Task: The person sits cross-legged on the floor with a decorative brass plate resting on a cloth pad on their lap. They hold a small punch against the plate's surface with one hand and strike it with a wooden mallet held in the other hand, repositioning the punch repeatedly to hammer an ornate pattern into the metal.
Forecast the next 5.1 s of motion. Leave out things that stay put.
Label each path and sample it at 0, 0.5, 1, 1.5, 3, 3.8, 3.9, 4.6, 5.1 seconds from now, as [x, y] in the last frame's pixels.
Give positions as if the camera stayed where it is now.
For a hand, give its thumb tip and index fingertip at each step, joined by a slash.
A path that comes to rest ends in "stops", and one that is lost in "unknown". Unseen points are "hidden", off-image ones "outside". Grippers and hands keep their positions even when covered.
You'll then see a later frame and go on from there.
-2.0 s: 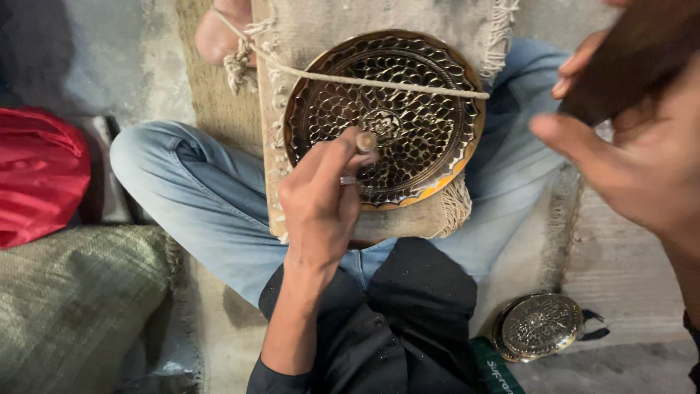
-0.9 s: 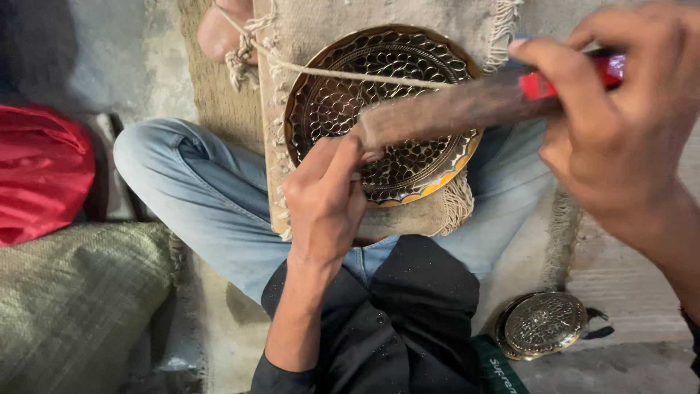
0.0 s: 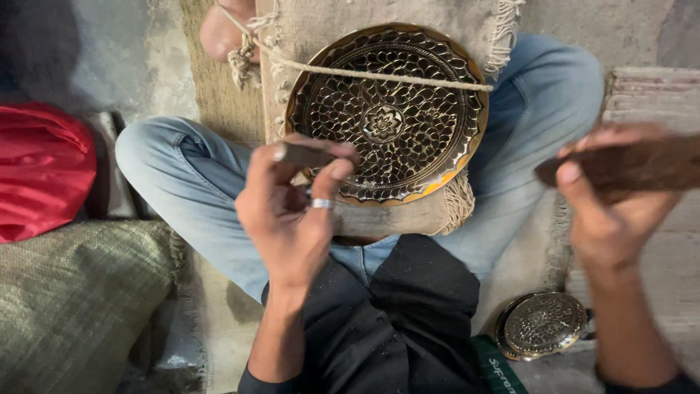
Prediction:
small metal punch: [306, 154] [367, 153] [364, 149] [361, 147] [360, 148] [365, 149] [366, 146] stops
wooden mallet stick with red tape: [640, 165] [648, 150] [503, 92] [490, 89] [482, 91] [470, 99] [522, 50] [472, 98] [483, 81]
left hand: [339, 163]/[308, 144] [366, 157]/[366, 145] [360, 160]/[364, 140] [361, 156]/[362, 141] [350, 169]/[359, 138] [353, 174]/[364, 147] [353, 171]/[364, 150] [349, 177]/[363, 146] [344, 182]/[362, 140]
right hand: [562, 164]/[603, 143] [544, 169]/[566, 163] [606, 96]/[597, 61] [596, 86]/[584, 46] [587, 98]/[564, 56] [570, 107]/[562, 61] [567, 110]/[561, 66] [565, 98]/[560, 74] [557, 100]/[551, 71]

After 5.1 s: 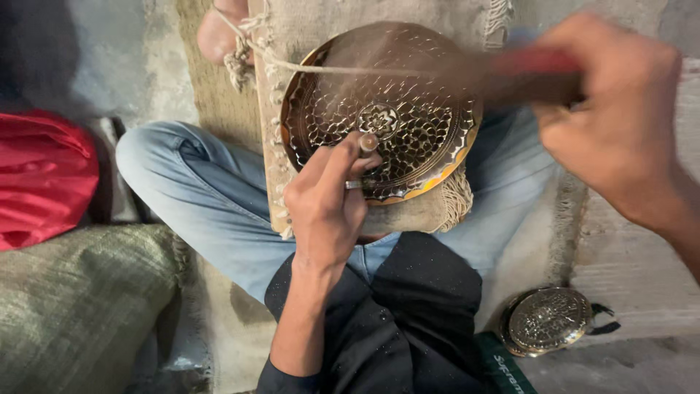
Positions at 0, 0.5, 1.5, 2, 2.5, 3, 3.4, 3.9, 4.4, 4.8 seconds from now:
small metal punch: [367, 144] [366, 145] [349, 141] [373, 133] stops
wooden mallet stick with red tape: [481, 77] [443, 98] [654, 42] [572, 44] [533, 51] [550, 46] [479, 68] [543, 48] [425, 111] [531, 53]
left hand: [344, 182]/[360, 140] [343, 180]/[362, 142] [343, 161]/[351, 135] [343, 171]/[365, 127] [346, 170]/[366, 129] stops
right hand: [556, 94]/[549, 65] [549, 89]/[538, 63] [572, 80]/[591, 40] [538, 96]/[550, 64] [518, 106]/[531, 75] [520, 109]/[523, 83] [520, 111]/[524, 88] [512, 110]/[515, 93] [515, 115]/[509, 90] [506, 110]/[512, 85]

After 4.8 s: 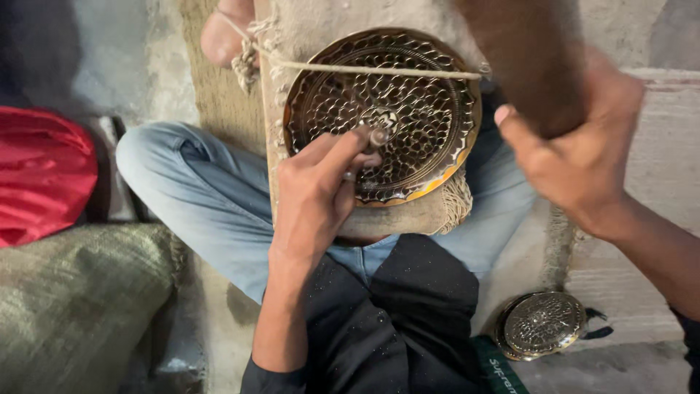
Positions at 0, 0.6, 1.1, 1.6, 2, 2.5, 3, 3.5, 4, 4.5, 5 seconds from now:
wooden mallet stick with red tape: [527, 60] [425, 105] [483, 77] [425, 119] [475, 87] [476, 89] [572, 63] [554, 69] [631, 65] [523, 87] [474, 121]
right hand: [503, 115]/[509, 91] [513, 120]/[510, 101] [506, 125]/[515, 114] [511, 126]/[520, 110] [517, 119]/[528, 106] [517, 118]/[532, 104] [511, 119]/[526, 113] [522, 127]/[536, 117] [537, 119]/[583, 82] [546, 113]/[563, 77] [547, 136]/[536, 97]

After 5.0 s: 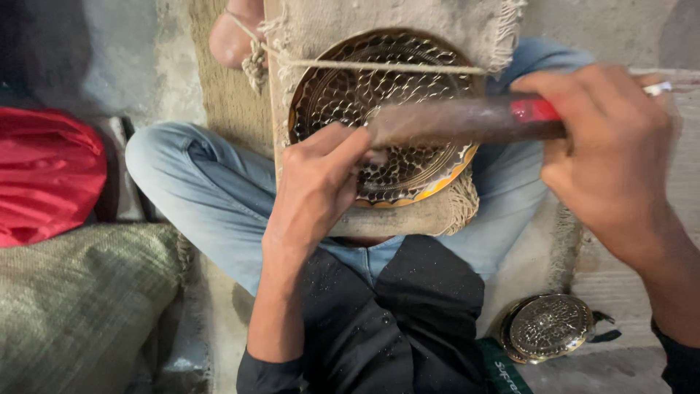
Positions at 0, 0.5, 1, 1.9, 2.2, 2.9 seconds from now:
small metal punch: [392, 138] [393, 140] [408, 127] [428, 151] [423, 149] [424, 145]
wooden mallet stick with red tape: [481, 120] [485, 117] [629, 215] [598, 145] [500, 142] [574, 130]
left hand: [345, 170]/[381, 133] [348, 171]/[380, 143] [396, 156]/[403, 128] [374, 161]/[415, 136] [372, 160]/[418, 134] [367, 157]/[407, 135]
right hand: [556, 136]/[545, 96] [541, 138]/[542, 96] [541, 204]/[580, 183] [533, 154]/[569, 108] [530, 156]/[560, 110] [517, 156]/[574, 112]

